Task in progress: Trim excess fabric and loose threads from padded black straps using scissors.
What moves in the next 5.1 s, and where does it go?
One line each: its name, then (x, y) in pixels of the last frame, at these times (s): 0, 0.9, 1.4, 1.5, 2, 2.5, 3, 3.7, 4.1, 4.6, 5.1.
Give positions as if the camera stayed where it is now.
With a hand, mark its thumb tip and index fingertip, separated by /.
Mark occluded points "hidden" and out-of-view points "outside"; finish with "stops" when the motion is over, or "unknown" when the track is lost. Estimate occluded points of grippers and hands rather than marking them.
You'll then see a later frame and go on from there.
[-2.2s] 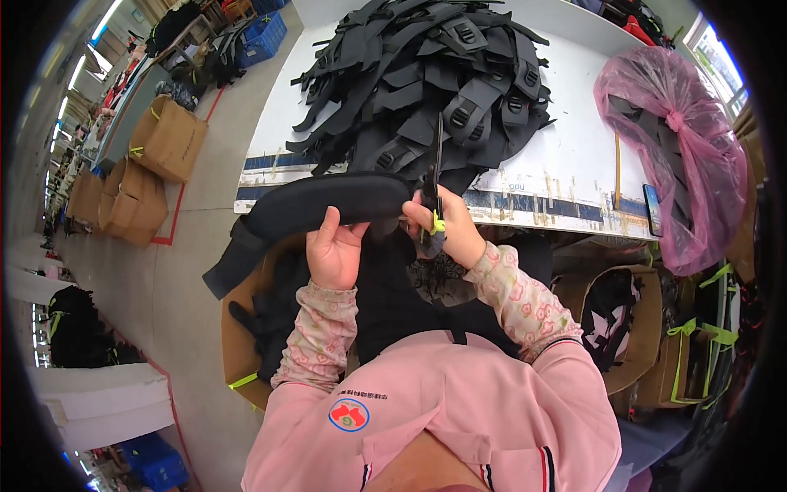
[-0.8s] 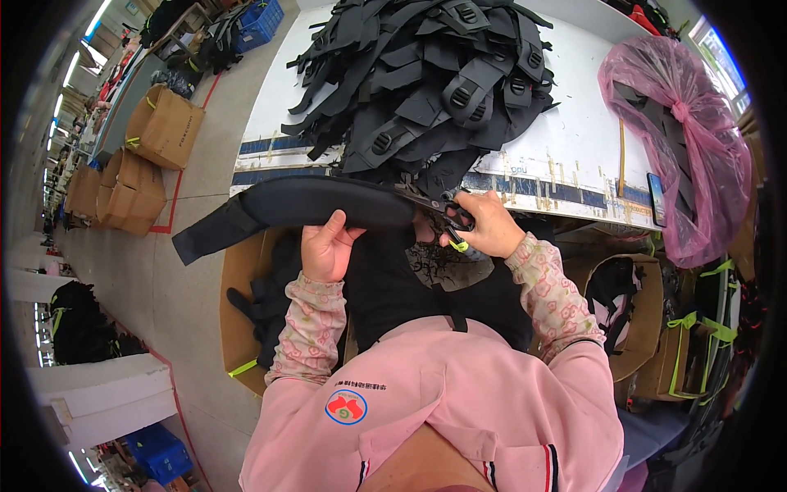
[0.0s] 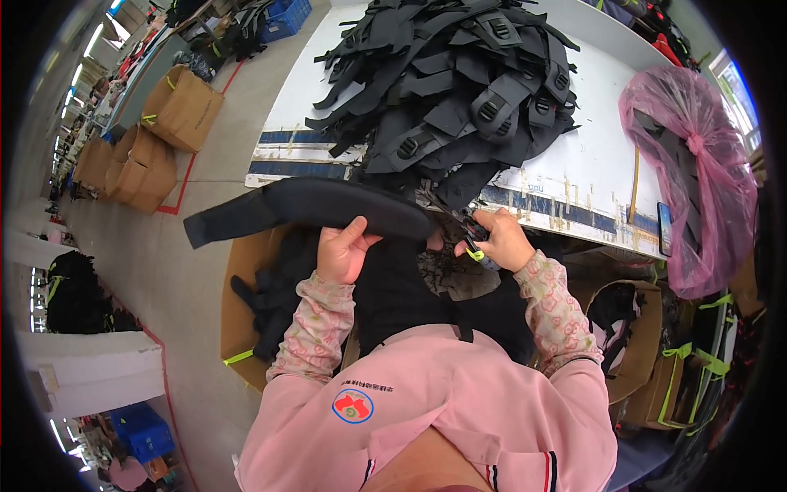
scissors with neon-wrapped handle: (459, 224) (552, 110) (424, 265) (441, 262) (473, 235) (479, 253) (454, 200) (438, 183) (453, 178) (468, 165) (474, 157)
padded black strap: (496, 105) (518, 103) (472, 164) (449, 162) (390, 169) (376, 215) (383, 217) (398, 228) (407, 234) (412, 239) (417, 244)
left hand: (359, 219)/(364, 202) (346, 211)/(354, 205) (466, 205)/(468, 183) (450, 199)/(461, 173) (405, 211)/(411, 162) (300, 156)/(332, 145) (349, 173)/(371, 164) unknown
right hand: (459, 248)/(480, 232) (518, 119)/(523, 116) (448, 282)/(456, 265) (451, 280)/(464, 263) (450, 250)/(460, 233) (473, 292)/(473, 270) (449, 230)/(472, 208) (440, 208)/(469, 191) (459, 202)/(486, 176) (482, 190)/(510, 168) (508, 180)/(520, 150)

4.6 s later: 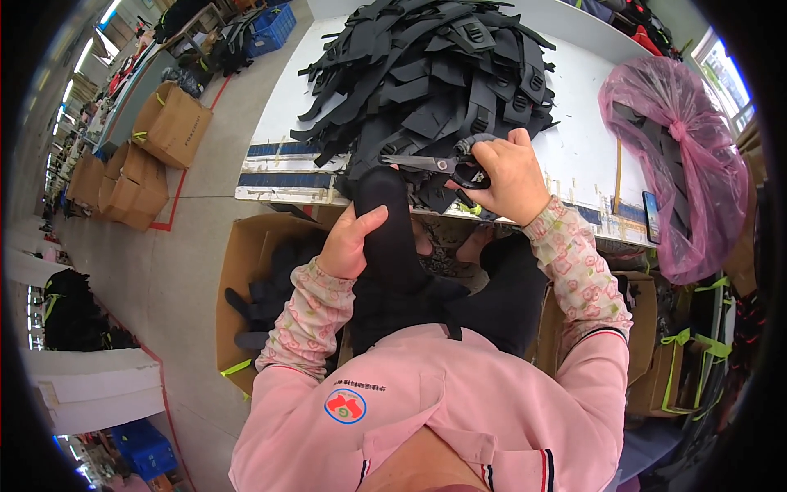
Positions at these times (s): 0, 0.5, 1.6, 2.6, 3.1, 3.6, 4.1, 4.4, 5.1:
scissors with neon-wrapped handle: (444, 165) (449, 157) (478, 78) (414, 200) (414, 202) (425, 206) (536, 107) (551, 76) (450, 211)
padded black strap: (391, 236) (396, 241) (399, 170) (278, 212) (298, 212) (290, 221) (246, 260) hidden hidden
padded black strap: (532, 74) (532, 74) (532, 74) (532, 74) (532, 74) (532, 74) (532, 74) (531, 65) (498, 114)
left hand: (384, 209)/(402, 192) (394, 211)/(413, 204) (364, 201)/(339, 166) (307, 205)/(319, 194) (323, 213)/(336, 198) (339, 222)/(340, 206) (239, 240)/(254, 227) (264, 261)/(266, 255) (427, 167)/(444, 166)
right hand: (459, 189)/(484, 165) (484, 177)/(493, 147) (443, 128)/(445, 106) (406, 228)/(434, 207) (413, 226)/(439, 207) (418, 231)/(448, 215) (513, 111)/(530, 118) (533, 88)/(546, 95) (483, 212)/(484, 194)

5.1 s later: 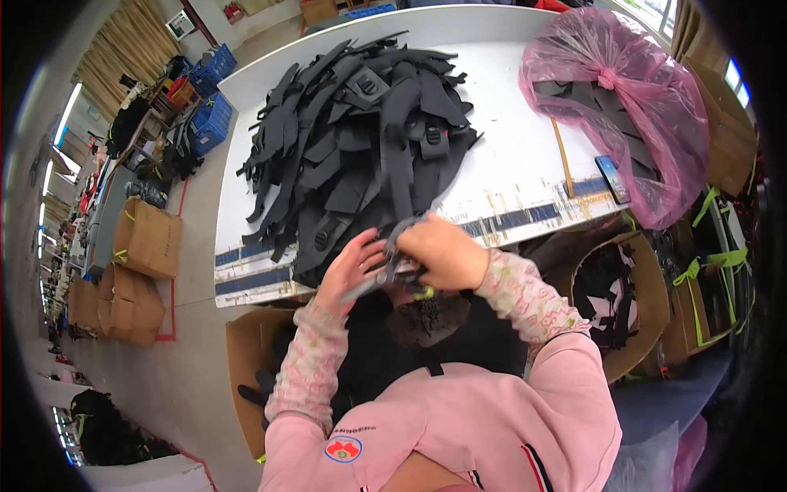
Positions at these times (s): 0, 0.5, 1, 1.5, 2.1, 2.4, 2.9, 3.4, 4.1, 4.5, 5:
scissors with neon-wrapped handle: (384, 280) (431, 271) (407, 299) (425, 316) (348, 290) (343, 287) (354, 277) (348, 269) (351, 250) (352, 247) (349, 238)
padded black strap: (396, 172) (338, 231) (336, 268) (321, 326) (320, 307) (324, 312) (329, 315) (335, 319) (336, 326) stops
left hand: (355, 245)/(375, 234) (363, 271)/(366, 239) (302, 289)/(342, 273) (240, 264)/(256, 243) (279, 290)/(292, 279) (291, 297)/(303, 287) (291, 298)/(300, 280) (306, 301)/(310, 279) (316, 300)/(319, 279) (319, 300)/(328, 283) (324, 300)/(332, 279)
right hand: (417, 269)/(409, 255) (417, 295)/(428, 280) (396, 330)/(381, 301) (436, 347)/(423, 334) (351, 328)/(372, 294) (348, 324)/(369, 294) (362, 302)/(379, 281) (364, 287)/(379, 264) (380, 261)/(384, 233) (386, 246)/(380, 222) (379, 232)/(371, 210)

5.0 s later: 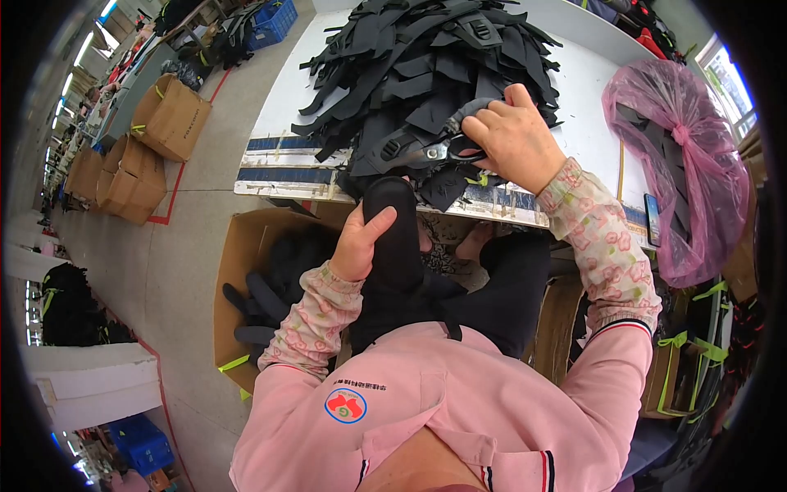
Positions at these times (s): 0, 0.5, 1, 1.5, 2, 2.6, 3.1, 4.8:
scissors with neon-wrapped handle: (440, 153) (478, 83) (434, 208) (429, 235) (441, 237) (444, 235) (517, 96) (454, 244)
padded black strap: (397, 244) (399, 174) (315, 184) (314, 193) (313, 190) (312, 188) hidden hidden
padded black strap: (486, 112) (486, 112) (486, 112) (486, 112) (486, 112) (486, 112) (486, 112) (351, 168)
left hand: (390, 206)/(403, 188) (347, 218)/(346, 177) (329, 188)/(336, 174) (337, 202)/(344, 189) (335, 202)/(346, 196) (349, 208)/(353, 193) (258, 238)/(269, 229) (364, 180)/(364, 159)
right hand: (471, 160)/(478, 134) (430, 126)/(440, 119) (415, 227)/(424, 227) (423, 254)/(426, 254) (435, 261)/(446, 253) (435, 259)/(453, 250) (492, 105)/(516, 112) (446, 276)/(471, 253)

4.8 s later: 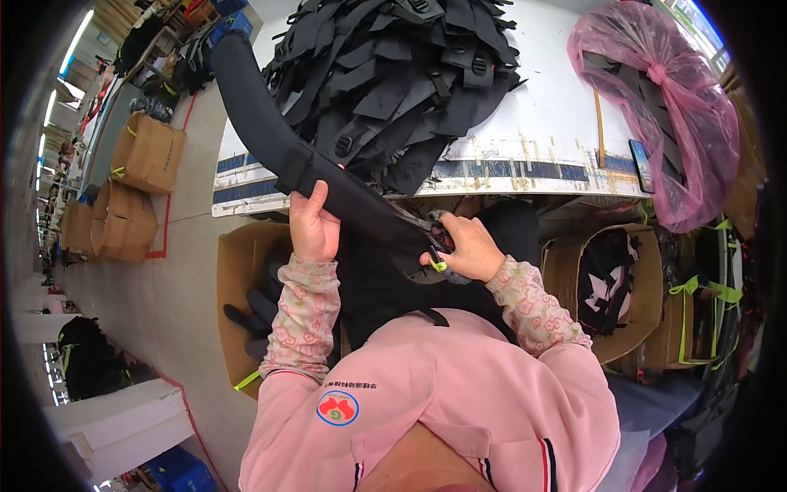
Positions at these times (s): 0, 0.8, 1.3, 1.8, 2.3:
scissors with neon-wrapped handle: (427, 228) (418, 229) (412, 226) (410, 227) (416, 222)
padded black strap: (310, 172) (317, 183) (323, 190) stops
left hand: (319, 183)/(316, 161) (326, 193)/(326, 173) (336, 202)/(333, 181) (341, 206)/(337, 184) (347, 210)/(345, 190)
right hand: (423, 262)/(446, 233) (412, 262)/(439, 236) (407, 260)/(437, 237) (406, 259)/(435, 241) (413, 247)/(434, 234)

